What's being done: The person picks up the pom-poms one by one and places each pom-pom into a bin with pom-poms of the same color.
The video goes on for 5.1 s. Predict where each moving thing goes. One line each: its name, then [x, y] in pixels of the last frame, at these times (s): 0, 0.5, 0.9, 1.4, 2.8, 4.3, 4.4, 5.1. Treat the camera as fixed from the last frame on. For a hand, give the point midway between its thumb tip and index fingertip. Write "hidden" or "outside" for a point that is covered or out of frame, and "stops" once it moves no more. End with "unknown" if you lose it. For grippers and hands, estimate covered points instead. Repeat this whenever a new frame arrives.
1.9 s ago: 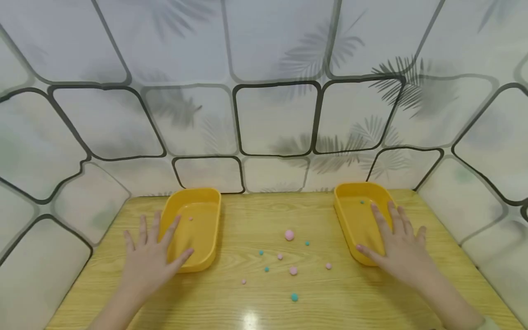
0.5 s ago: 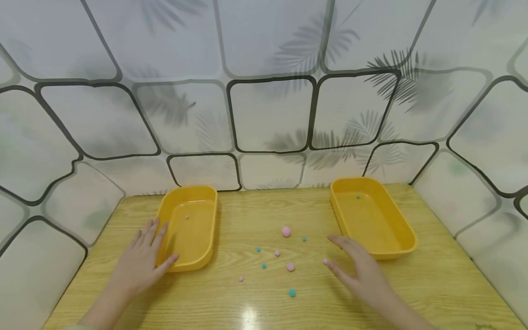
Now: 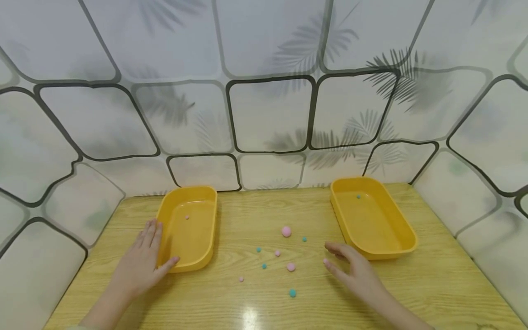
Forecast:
small pink pom-pom: [325, 261] [325, 261] [326, 260] [323, 259] [269, 222] [206, 218] [204, 220] [202, 225]
right hand: [324, 252] [321, 256] [322, 260] [321, 258] [268, 222] [205, 218] [204, 220] [201, 225]

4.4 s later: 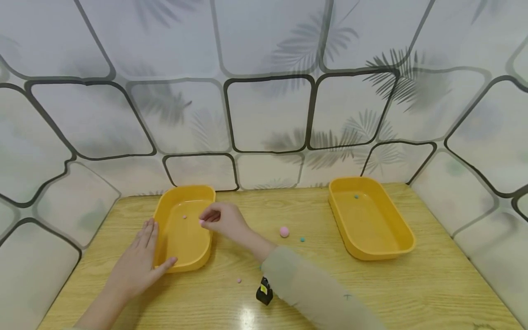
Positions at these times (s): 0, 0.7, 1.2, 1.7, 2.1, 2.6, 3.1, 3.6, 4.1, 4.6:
small pink pom-pom: [201, 222] [199, 226] [173, 231] stops
right hand: [201, 220] [198, 226] [201, 225] [213, 220] [232, 212] [260, 211] [278, 213] [283, 222] [281, 227] [282, 230]

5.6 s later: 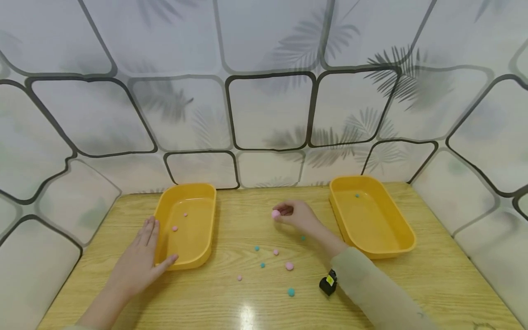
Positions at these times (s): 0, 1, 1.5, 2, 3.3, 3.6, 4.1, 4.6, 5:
large pink pom-pom: [276, 214] [246, 205] [222, 214] [206, 224] [200, 237] stops
right hand: [274, 213] [244, 204] [222, 214] [204, 224] [196, 226] [197, 224] [209, 221] [231, 216] [252, 215]

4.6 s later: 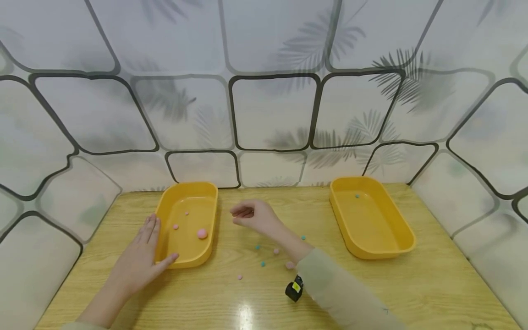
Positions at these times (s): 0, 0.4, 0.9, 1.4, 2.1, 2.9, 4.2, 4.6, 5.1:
medium pink pom-pom: [290, 265] [290, 265] [290, 265] [290, 265] [290, 265] [290, 266] [268, 245] [246, 228] [219, 217]
right hand: [232, 216] [253, 215] [275, 221] [287, 236] [289, 255] [286, 263] [264, 244] [244, 227] [217, 216]

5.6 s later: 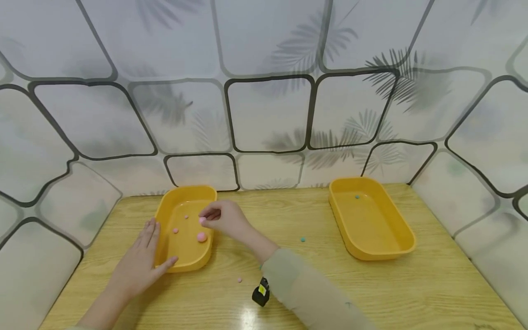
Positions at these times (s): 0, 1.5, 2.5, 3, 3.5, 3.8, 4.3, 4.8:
medium pink pom-pom: [202, 220] hidden [211, 212] stops
right hand: [200, 219] [198, 219] [236, 208] [256, 210] [269, 220] [272, 228] [276, 240] [274, 249]

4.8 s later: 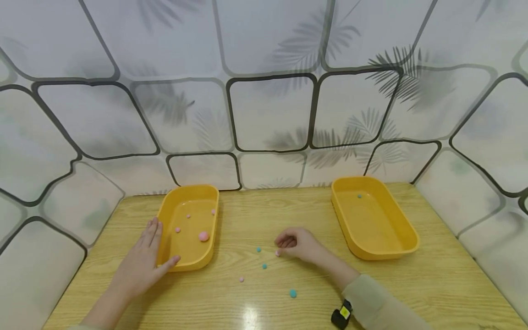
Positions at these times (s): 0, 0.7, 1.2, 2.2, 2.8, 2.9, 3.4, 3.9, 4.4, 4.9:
small pink pom-pom: [278, 253] [276, 253] [276, 251] [264, 234] [242, 221] [237, 219] [211, 221] [196, 215] [198, 216] [190, 202]
right hand: [276, 248] [275, 252] [275, 251] [263, 234] [241, 221] [236, 220] [210, 221] [195, 215] [198, 215] [200, 215]

